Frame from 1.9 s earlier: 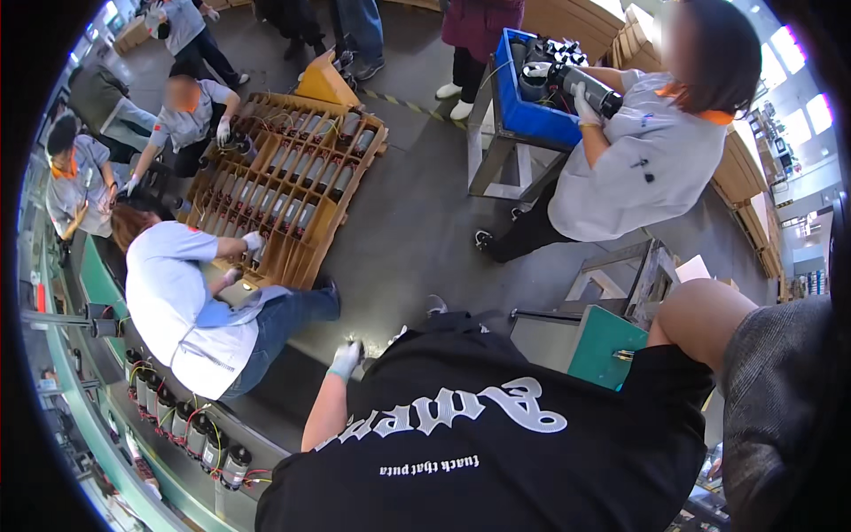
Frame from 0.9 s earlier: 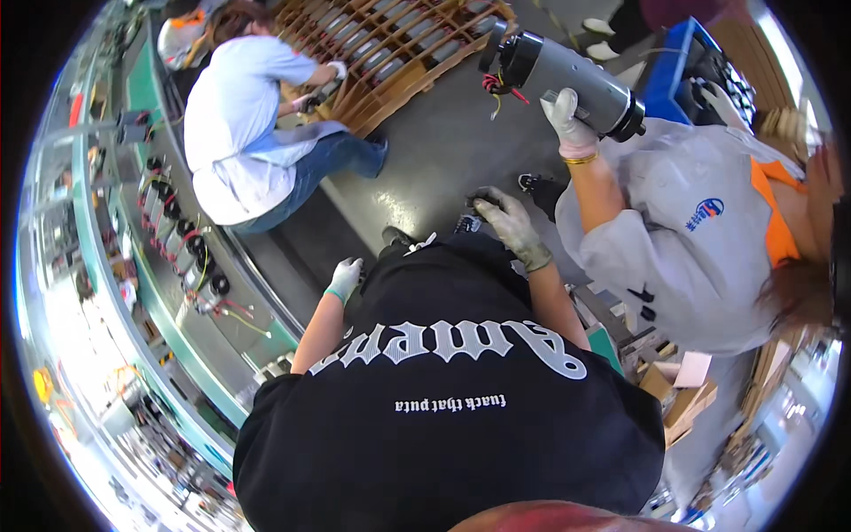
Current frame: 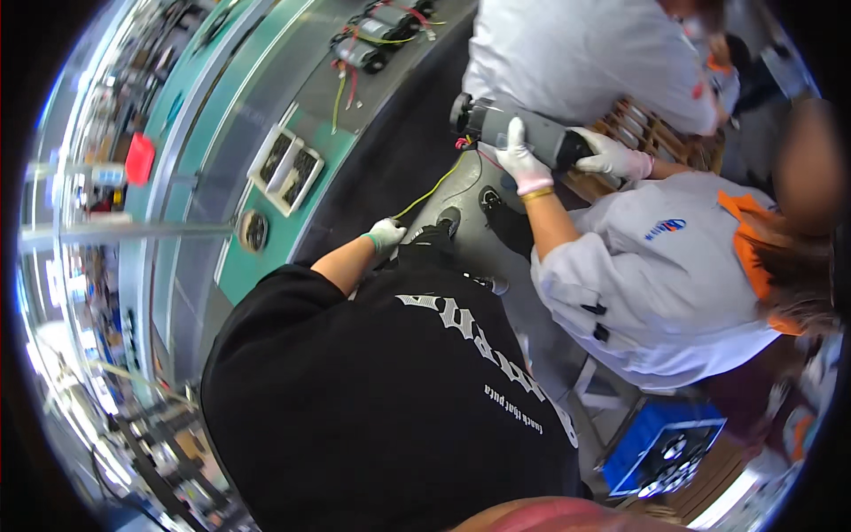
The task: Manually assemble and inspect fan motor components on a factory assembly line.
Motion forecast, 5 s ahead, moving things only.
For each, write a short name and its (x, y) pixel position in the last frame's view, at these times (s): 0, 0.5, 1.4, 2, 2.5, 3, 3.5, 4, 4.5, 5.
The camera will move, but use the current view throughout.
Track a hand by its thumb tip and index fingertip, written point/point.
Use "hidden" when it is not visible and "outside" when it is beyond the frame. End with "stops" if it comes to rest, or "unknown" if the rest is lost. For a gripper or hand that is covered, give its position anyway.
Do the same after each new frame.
left hand: (403, 227)/(400, 227) (383, 235)/(381, 236) (381, 224)/(380, 230) (430, 204)/(430, 210) (447, 200)/(445, 201) (419, 213)/(417, 214) (541, 162)/(538, 132) (600, 157)/(593, 110) (657, 155)/(657, 125) (600, 140)/(596, 109)
right hand: (489, 196)/(493, 196) (531, 314)/(529, 310) (519, 233)/(520, 239) (603, 327)/(602, 325) (591, 259)/(587, 262) (569, 277)/(561, 277) (600, 195)/(590, 190) (508, 143)/(521, 147) (551, 131)/(559, 136) (527, 135)/(523, 141)

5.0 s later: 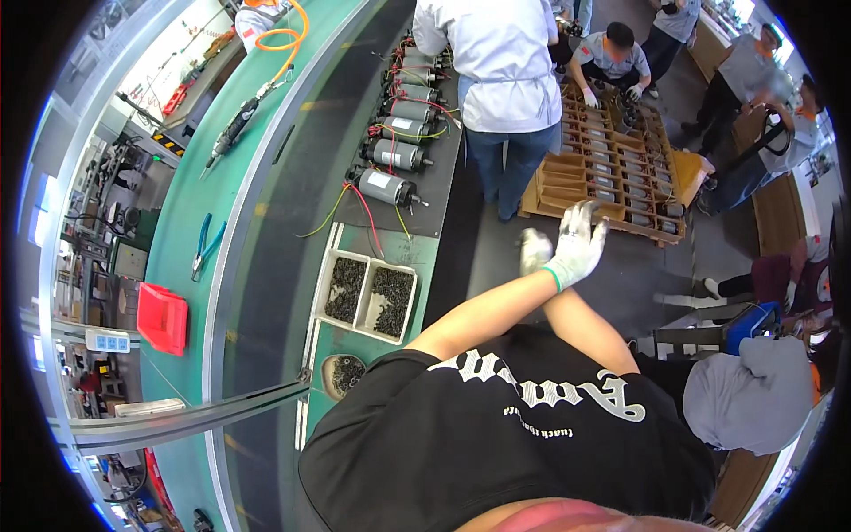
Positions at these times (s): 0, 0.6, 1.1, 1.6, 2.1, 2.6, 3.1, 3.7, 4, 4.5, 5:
left hand: (603, 224)/(595, 205) (601, 223)/(596, 203) (565, 239)/(557, 225) (445, 318)/(438, 321) (456, 300)/(449, 300) (449, 315)/(444, 317) (454, 298)/(448, 298) (456, 310)/(449, 311) (459, 305)/(453, 306) stops
right hand: (526, 231)/(522, 237) (512, 229)/(508, 231) (545, 248)/(541, 248) (597, 354)/(603, 357) (570, 284)/(572, 284) (583, 338)/(581, 341) (580, 306)/(586, 305) (585, 317)/(583, 318) (587, 312)/(586, 312) (584, 313)/(584, 314) (591, 318)/(586, 320)

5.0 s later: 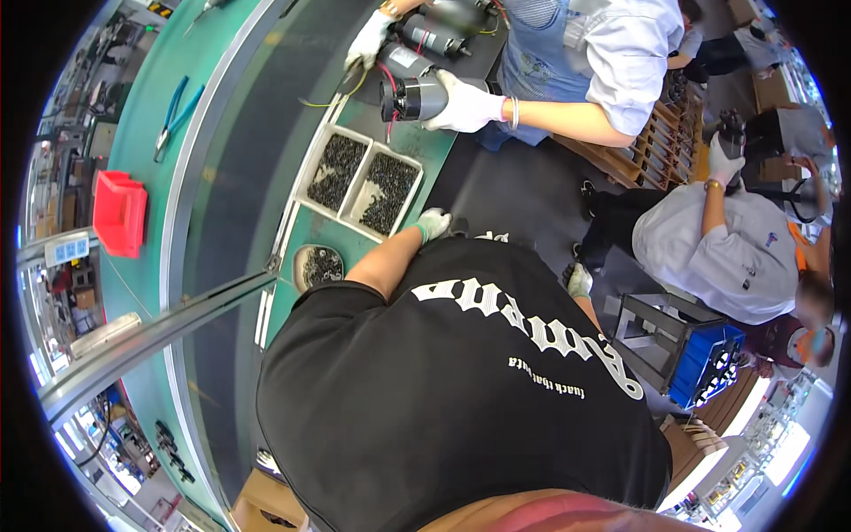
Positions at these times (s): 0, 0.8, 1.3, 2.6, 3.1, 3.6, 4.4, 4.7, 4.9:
white two-compartment parts tray: (359, 182) (361, 184) (360, 190) (362, 205) (362, 205) (353, 227) (322, 295) (327, 287) (322, 299)
small metal bowl of clips: (318, 267) (318, 267) (318, 267) (310, 337) (298, 342) stops
left hand: (450, 216)/(443, 215) (355, 214)/(343, 205) (344, 219)/(342, 215) (312, 360)/(315, 359) (347, 252)/(331, 246) (339, 259)/(331, 255) (312, 323)/(309, 320) (320, 320)/(315, 319) (316, 325)/(308, 332)
right hand: (576, 263)/(571, 264) (575, 260)/(569, 262) (576, 254)/(569, 256) (576, 228)/(569, 233) (560, 227)/(554, 230) (431, 168)/(417, 150) (553, 237)/(545, 245) (568, 239)/(566, 243) (566, 243)/(562, 248)

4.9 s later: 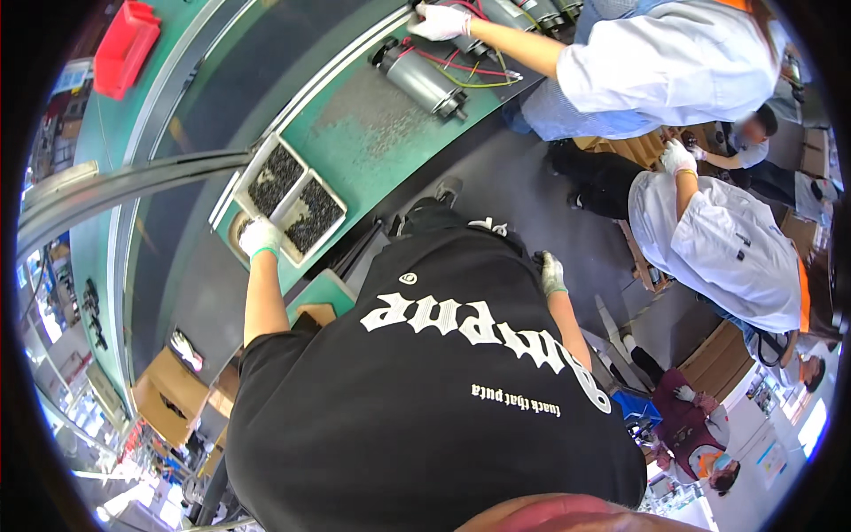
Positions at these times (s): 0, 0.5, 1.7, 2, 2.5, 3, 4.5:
left hand: (272, 218)/(261, 222) (384, 154)/(385, 176) (376, 249)/(382, 257) (390, 247)/(392, 257) (419, 177)/(411, 174) (381, 207)/(384, 212) (364, 161)/(358, 159)
right hand: (543, 250)/(537, 252) (550, 251)/(541, 252) (536, 255)/(531, 265) (542, 269)/(545, 271) (543, 198)/(536, 201) (532, 265)/(529, 266) (542, 198)/(535, 204)

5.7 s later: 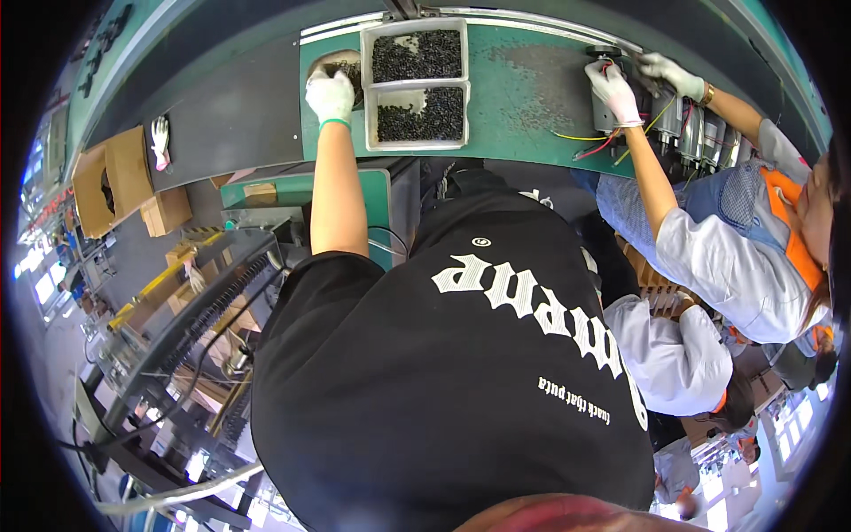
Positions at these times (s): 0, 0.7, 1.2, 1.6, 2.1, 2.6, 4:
small metal bowl of clips: (336, 73) (360, 73) (373, 104) stops
blue-handled pliers: outside outside outside hidden hidden hidden (645, 169)
gray motor with black fan: (608, 100) (608, 100) (608, 100) (608, 100) (608, 100) (608, 100) (634, 128)
left hand: (338, 70)/(328, 72) (350, 63)/(337, 63) (547, 168)/(542, 154) (530, 154)/(530, 148) (534, 167)/(532, 154) (540, 175)/(540, 157) (637, 103)/(596, 81)
right hand: (573, 251)/(572, 245) (574, 252)/(580, 246) (593, 231)/(589, 227) (592, 221)/(594, 221) (685, 206)/(674, 181) unknown

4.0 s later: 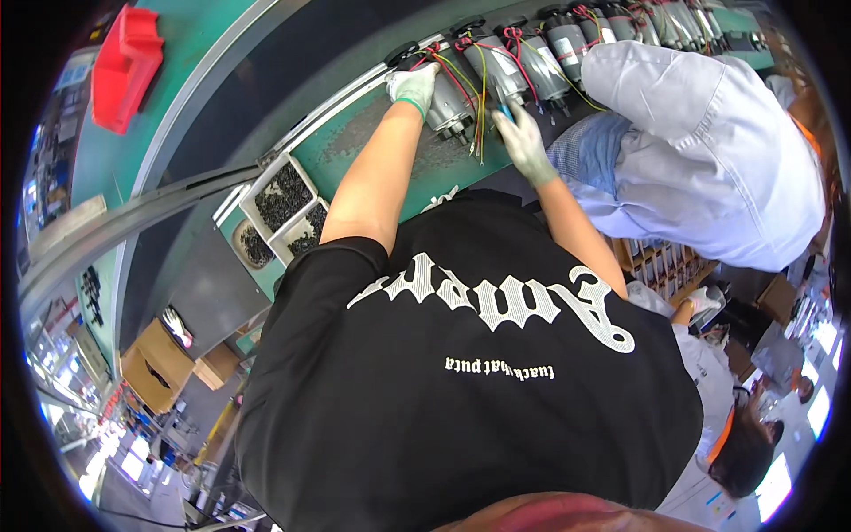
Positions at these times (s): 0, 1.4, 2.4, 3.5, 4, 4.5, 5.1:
blue-handled pliers: (504, 104) (443, 147) (436, 136) (428, 150) (425, 147) (423, 142) (421, 139)
gray motor with black fan: (436, 96) (386, 179) (387, 167) (374, 187) (374, 182) (373, 177) (374, 173)
left hand: (437, 67)/(399, 80) (393, 204)/(342, 162) (387, 188)/(352, 168) (380, 218)/(342, 175) (378, 214)/(344, 167) (382, 210)/(359, 183) (381, 210)/(363, 185)
right hand: (494, 115)/(499, 105) (399, 183)/(407, 181) (400, 175)/(399, 164) (404, 191)/(381, 171) (393, 190)/(369, 171) (406, 184)/(387, 161) (398, 181)/(376, 160)

